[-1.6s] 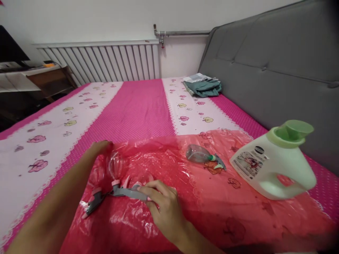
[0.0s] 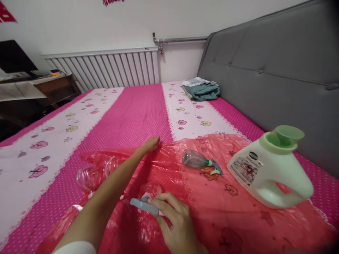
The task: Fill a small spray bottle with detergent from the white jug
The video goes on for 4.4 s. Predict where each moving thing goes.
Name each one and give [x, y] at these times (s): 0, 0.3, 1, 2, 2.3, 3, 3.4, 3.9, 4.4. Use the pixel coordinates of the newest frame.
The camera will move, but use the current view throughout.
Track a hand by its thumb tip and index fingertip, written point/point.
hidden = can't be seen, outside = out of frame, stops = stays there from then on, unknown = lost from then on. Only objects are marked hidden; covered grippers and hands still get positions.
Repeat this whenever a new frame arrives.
clear pink spray bottle body: [151, 195] [152, 194] [144, 181] [137, 161] stops
grey and pink spray head with tube: [145, 206] [146, 203] [134, 183] [130, 151] stops
grey spray bottle with green collar: [198, 160] [198, 160] [198, 160] [198, 160] [198, 160] [196, 159] [196, 159] [191, 157] [189, 160]
red plastic sheet: [188, 194] [189, 195] [183, 206] stops
left hand: [161, 145]/[160, 141] [162, 144]/[161, 139] [140, 150]/[141, 149] [124, 232]/[126, 222] [176, 216]/[180, 209] [174, 221]/[176, 213] [147, 208]/[148, 204] [145, 200]/[145, 196] [140, 208]/[141, 202]
right hand: [159, 212]/[146, 202] [159, 207]/[147, 196] [142, 186]/[136, 179] [178, 182]/[179, 164] [319, 221]/outside [206, 164]/[203, 152] [209, 166]/[204, 153] [206, 151]/[197, 147] [189, 153]/[187, 153]

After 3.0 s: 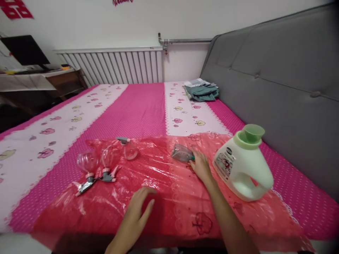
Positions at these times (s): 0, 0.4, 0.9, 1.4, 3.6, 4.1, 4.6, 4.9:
clear pink spray bottle body: [130, 151] [130, 151] [130, 151] [130, 151] [130, 151] [130, 151] [127, 147] [160, 204]
grey and pink spray head with tube: [123, 140] [123, 140] [123, 140] [123, 140] [123, 140] [123, 140] [99, 144] [134, 200]
grey spray bottle with green collar: [183, 154] [183, 154] [175, 150] [174, 153] [178, 151] stops
left hand: [152, 200]/[155, 194] [131, 186]/[133, 185] [130, 182]/[132, 179] [125, 186]/[128, 183] unknown
right hand: [191, 160]/[191, 149] [195, 161]/[192, 150] [189, 146]/[183, 142] [175, 147]/[174, 147] [238, 95]/[207, 148] [194, 212]/[192, 217] [161, 207]/[162, 196] [146, 226]/[157, 182]

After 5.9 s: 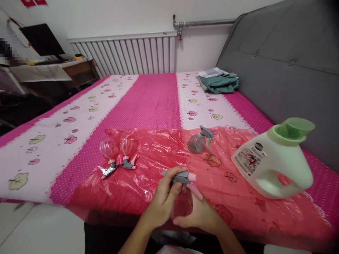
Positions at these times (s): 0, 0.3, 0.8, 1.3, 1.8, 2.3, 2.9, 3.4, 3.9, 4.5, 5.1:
clear pink spray bottle body: [182, 203] [179, 192] [180, 189] [173, 195] [175, 209] [177, 183] [196, 183] [183, 178] [177, 179] [176, 177] [174, 172]
grey and pink spray head with tube: [182, 178] [175, 166] [161, 159] [155, 157] [165, 166] [147, 153] [132, 141] [150, 141] [149, 146] [151, 141] [151, 141]
left hand: [179, 181]/[184, 168] [172, 171]/[173, 159] [163, 163]/[161, 153] [157, 161]/[155, 151] [161, 169]/[165, 158] [152, 154]/[148, 147] [135, 137]/[138, 137] [153, 138]/[151, 137] [149, 144]/[147, 140] [168, 183]/[163, 164] [176, 175]/[169, 159]

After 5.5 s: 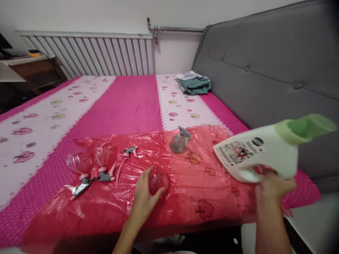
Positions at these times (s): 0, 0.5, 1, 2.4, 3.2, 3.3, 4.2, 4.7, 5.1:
white detergent jug: [258, 154] [302, 143] [218, 163] [223, 167] [230, 168] [230, 169] [223, 165] [215, 163] [205, 172]
translucent green jug cap: [306, 128] outside [211, 141] [275, 133] [249, 133] [252, 134] [238, 130] [163, 166] [133, 180]
left hand: [161, 184]/[153, 168] [161, 182]/[149, 163] [152, 178]/[143, 156] [238, 160]/[244, 132] [241, 135]/[232, 127] [240, 139]/[233, 128] [233, 129]/[224, 120] unknown
right hand: [263, 161]/[272, 163] [303, 160]/[305, 148] [213, 173]/[219, 167] [211, 172]/[217, 166] [212, 171]/[218, 168] [212, 171]/[218, 168] [212, 172]/[218, 167] [214, 175]/[219, 170] [218, 180]/[223, 173]

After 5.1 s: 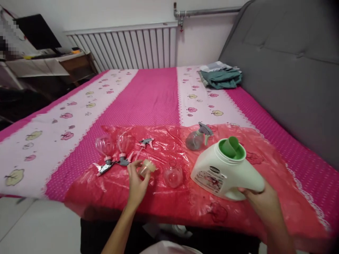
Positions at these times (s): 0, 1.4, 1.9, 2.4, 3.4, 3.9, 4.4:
white detergent jug: [225, 173] [225, 173] [225, 171] [225, 170] [221, 170] [231, 166] hidden
left hand: [147, 170]/[142, 164] [143, 174]/[142, 162] [143, 174]/[141, 163] [143, 175]/[142, 163] [181, 178]/[171, 160] [179, 177]/[174, 162] [180, 178]/[175, 163]
right hand: [237, 185]/[244, 178] [232, 191]/[262, 187] unknown

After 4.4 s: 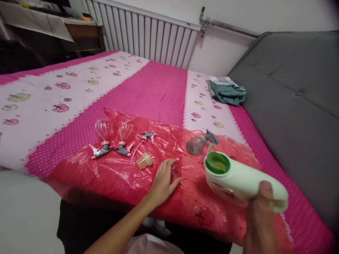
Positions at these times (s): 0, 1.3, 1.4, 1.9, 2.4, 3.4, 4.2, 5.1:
white detergent jug: hidden [231, 170] [225, 171] [242, 176] [252, 171] [244, 175] [248, 174] [247, 174]
left hand: [179, 176]/[178, 161] [179, 171]/[177, 158] [179, 171]/[177, 158] [182, 170]/[178, 156] [180, 171]/[178, 157] [180, 176]/[179, 161] stops

